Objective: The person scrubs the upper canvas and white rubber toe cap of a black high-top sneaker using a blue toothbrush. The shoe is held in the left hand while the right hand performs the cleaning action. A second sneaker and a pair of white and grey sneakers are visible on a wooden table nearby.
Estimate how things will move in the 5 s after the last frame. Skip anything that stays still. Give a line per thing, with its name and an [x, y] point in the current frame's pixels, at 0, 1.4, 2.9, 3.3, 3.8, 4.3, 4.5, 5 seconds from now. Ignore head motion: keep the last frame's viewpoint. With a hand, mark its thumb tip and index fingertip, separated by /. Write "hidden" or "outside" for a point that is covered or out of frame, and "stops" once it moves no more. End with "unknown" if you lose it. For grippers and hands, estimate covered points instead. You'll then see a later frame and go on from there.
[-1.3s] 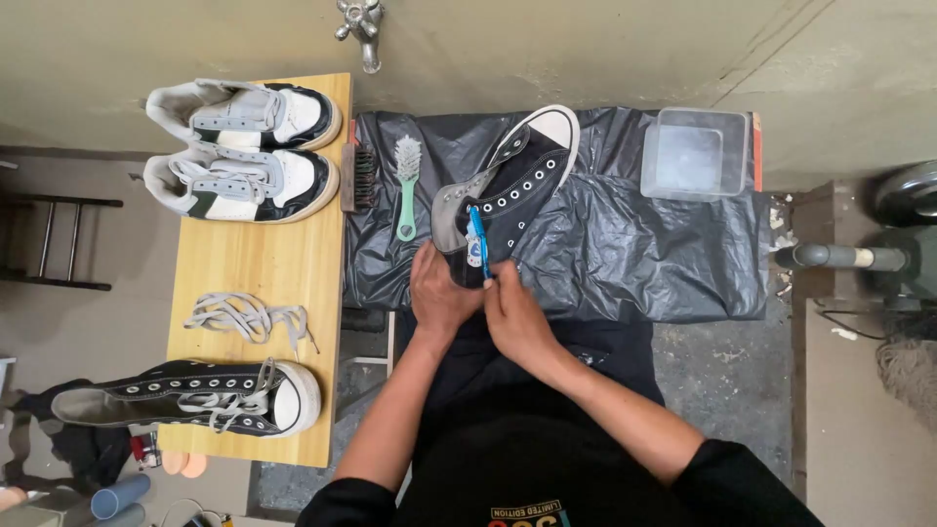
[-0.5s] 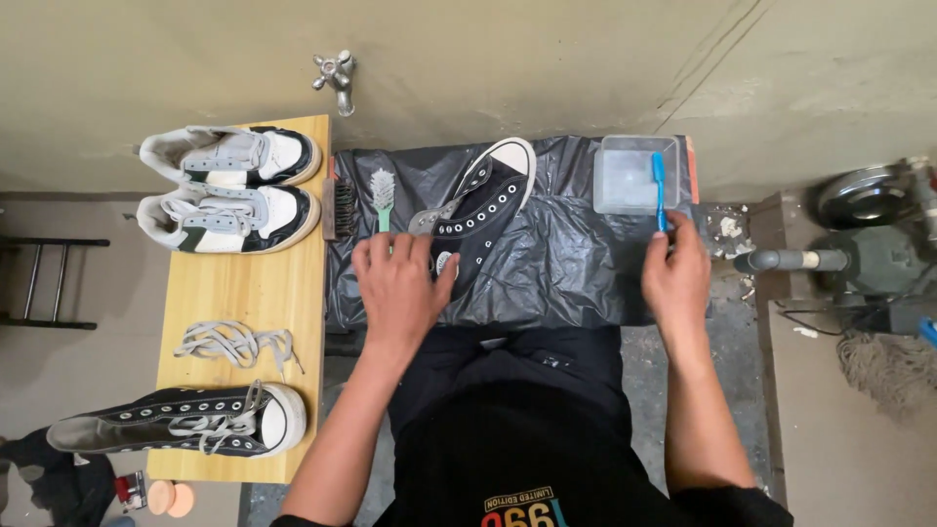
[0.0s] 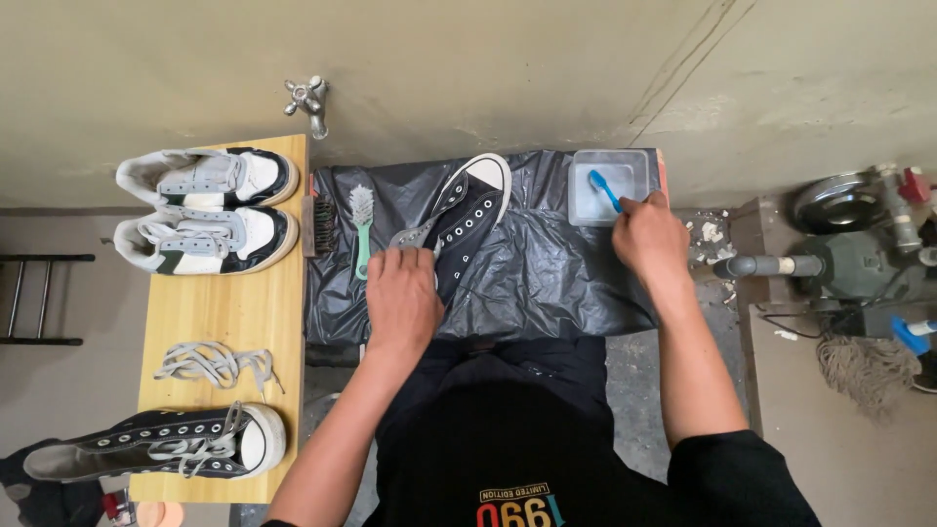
black high-top sneaker without laces: [461, 227] [439, 241] [414, 237] stops
blue toothbrush: [609, 195] [461, 245] [425, 263] [438, 238] [431, 252] [422, 264] [424, 249] [436, 220]
left hand: [425, 285]/[424, 268] [413, 258]/[430, 245] [392, 264]/[419, 252] [394, 261]/[421, 247] [390, 261]/[415, 248] stops
right hand: [623, 218]/[620, 207] [488, 272]/[469, 245] [457, 300]/[432, 274] [469, 264]/[446, 238] [463, 282]/[439, 257] [461, 294]/[434, 268] [456, 286]/[433, 257] [465, 249]/[443, 223]

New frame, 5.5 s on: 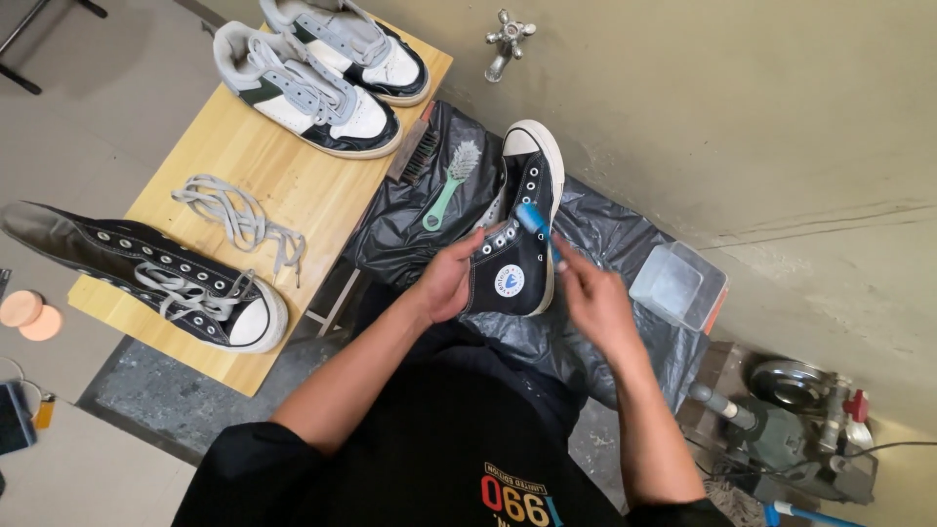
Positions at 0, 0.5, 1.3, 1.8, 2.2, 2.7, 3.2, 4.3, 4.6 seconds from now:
blue toothbrush: [543, 230] [527, 244] [509, 284] [495, 284] [500, 276] [529, 251] [540, 243] [545, 244] [500, 270]
left hand: [486, 225]/[514, 224] [484, 227]/[509, 226] [483, 219]/[505, 219] [490, 219]/[512, 216] [491, 221]/[515, 216] [490, 222]/[516, 218] [490, 222]/[516, 219] [472, 220]/[490, 224] [482, 220]/[498, 227]
right hand: [568, 274]/[552, 240] [544, 288]/[526, 252] [530, 318]/[517, 280] [519, 326]/[505, 294] [515, 323]/[504, 284] [538, 296]/[531, 259] [548, 286]/[540, 248] [557, 282]/[549, 248] [512, 317]/[504, 279]

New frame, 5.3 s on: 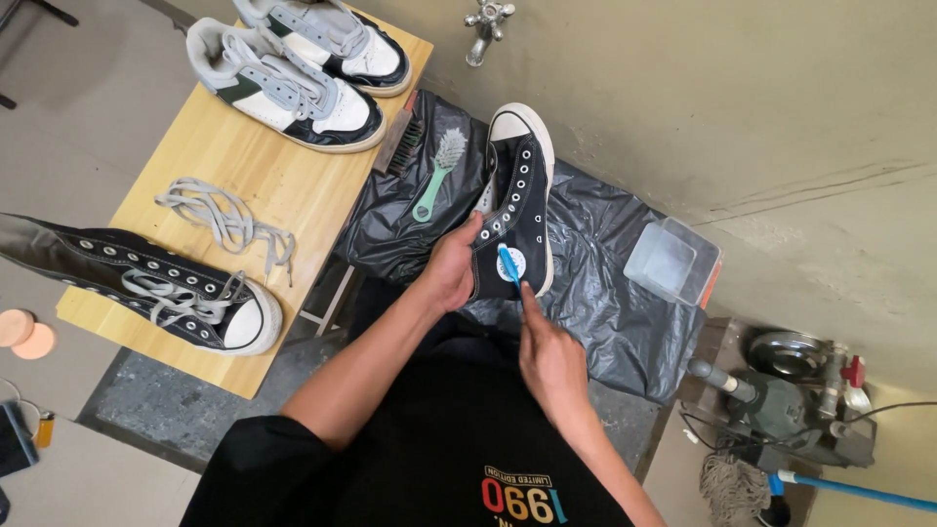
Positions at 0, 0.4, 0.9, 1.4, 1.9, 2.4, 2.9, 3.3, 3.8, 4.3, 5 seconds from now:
blue toothbrush: [514, 272] [545, 233] [538, 246] [525, 243] [504, 251] [486, 259] [492, 256] [537, 227] [489, 269] [533, 212] [534, 224]
right hand: [527, 328]/[520, 287] [551, 275]/[550, 236] [545, 287]/[543, 250] [536, 284]/[529, 249] [523, 292]/[511, 261] [500, 305]/[490, 270] [504, 301]/[499, 267] [546, 271]/[543, 237] [503, 312]/[493, 282] [552, 260]/[536, 225] [557, 273]/[542, 237]

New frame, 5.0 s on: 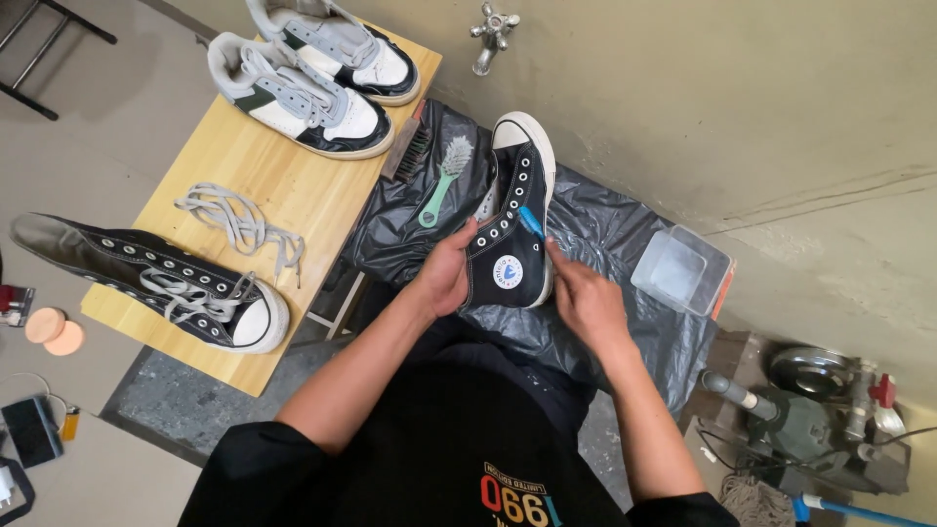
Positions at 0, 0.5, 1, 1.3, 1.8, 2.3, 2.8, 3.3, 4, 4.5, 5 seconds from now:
blue toothbrush: [539, 230] [509, 263] [523, 257] [514, 262] [533, 247] [548, 233] [496, 274] [519, 263] [520, 269] [551, 252] [562, 244]
left hand: [476, 215]/[502, 214] [484, 209]/[512, 209] [487, 212]/[517, 213] [491, 210]/[520, 209] [486, 212]/[517, 212] [489, 212]/[519, 213] [485, 209]/[509, 208] [481, 209]/[508, 213] [490, 208]/[518, 210] [496, 209]/[525, 211] [498, 207]/[528, 211]
right hand: [562, 279]/[546, 243] [534, 307]/[518, 277] [538, 308]/[525, 271] [537, 303]/[521, 272] [542, 295]/[533, 259] [563, 278]/[554, 240] [518, 317]/[500, 284] [539, 315]/[524, 277] [534, 319]/[523, 282] [556, 304]/[551, 264] [569, 291]/[564, 250]

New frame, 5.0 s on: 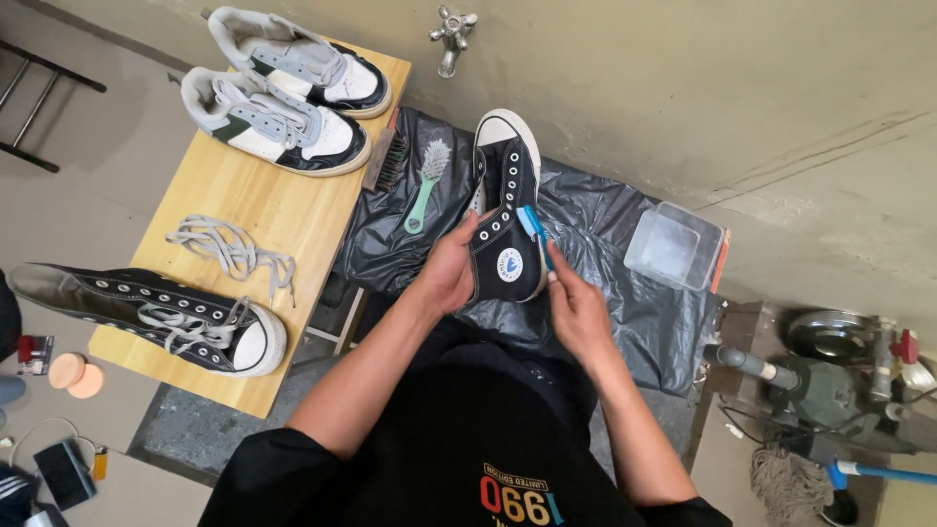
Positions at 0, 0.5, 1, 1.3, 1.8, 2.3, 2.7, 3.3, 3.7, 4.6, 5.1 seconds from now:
blue toothbrush: [540, 237] [495, 272] [511, 273] [528, 245] [500, 268] [521, 253] [547, 224] [530, 220] [469, 269] [521, 216] [518, 229]
left hand: [476, 208]/[507, 207] [475, 208]/[502, 207] [470, 209]/[501, 208] [475, 206]/[507, 205] [480, 205]/[509, 202] [481, 206]/[510, 205] [471, 210]/[503, 211] [458, 213]/[486, 216] [452, 212]/[478, 214] [462, 211]/[492, 213] [462, 212]/[491, 214]
right hand: [553, 283]/[543, 243] [518, 317]/[501, 282] [525, 321]/[515, 284] [535, 292]/[527, 251] [516, 314]/[504, 278] [528, 305]/[523, 265] [557, 269]/[550, 229] [544, 271]/[532, 232] [495, 314]/[473, 282] [540, 264]/[527, 226] [537, 282]/[523, 243]

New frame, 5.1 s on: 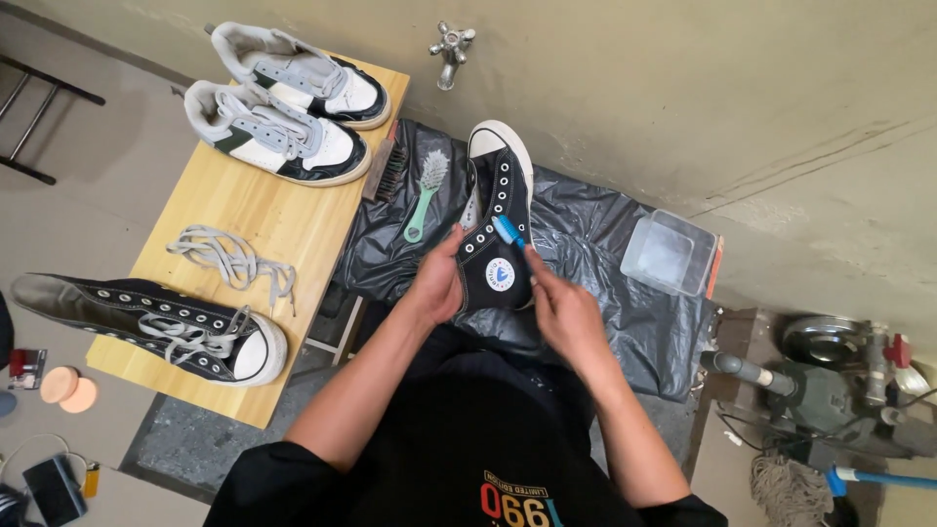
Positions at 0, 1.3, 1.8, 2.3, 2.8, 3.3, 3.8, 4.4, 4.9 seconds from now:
blue toothbrush: [517, 239] [526, 254] [493, 277] [526, 280] [549, 246] [536, 305] [516, 238] [521, 265] [516, 289]
left hand: [461, 222]/[490, 224] [469, 220]/[498, 219] [473, 219]/[499, 217] [467, 224]/[493, 223] [492, 242]/[499, 242] [490, 233]/[499, 241] [486, 230]/[508, 244] stops
right hand: [536, 290]/[521, 251] [541, 305]/[529, 265] [513, 321]/[496, 283] [542, 334]/[532, 295] [564, 292]/[553, 256] [558, 359]/[543, 318] [537, 286]/[521, 250] [541, 313]/[526, 277] [534, 347]/[522, 306]

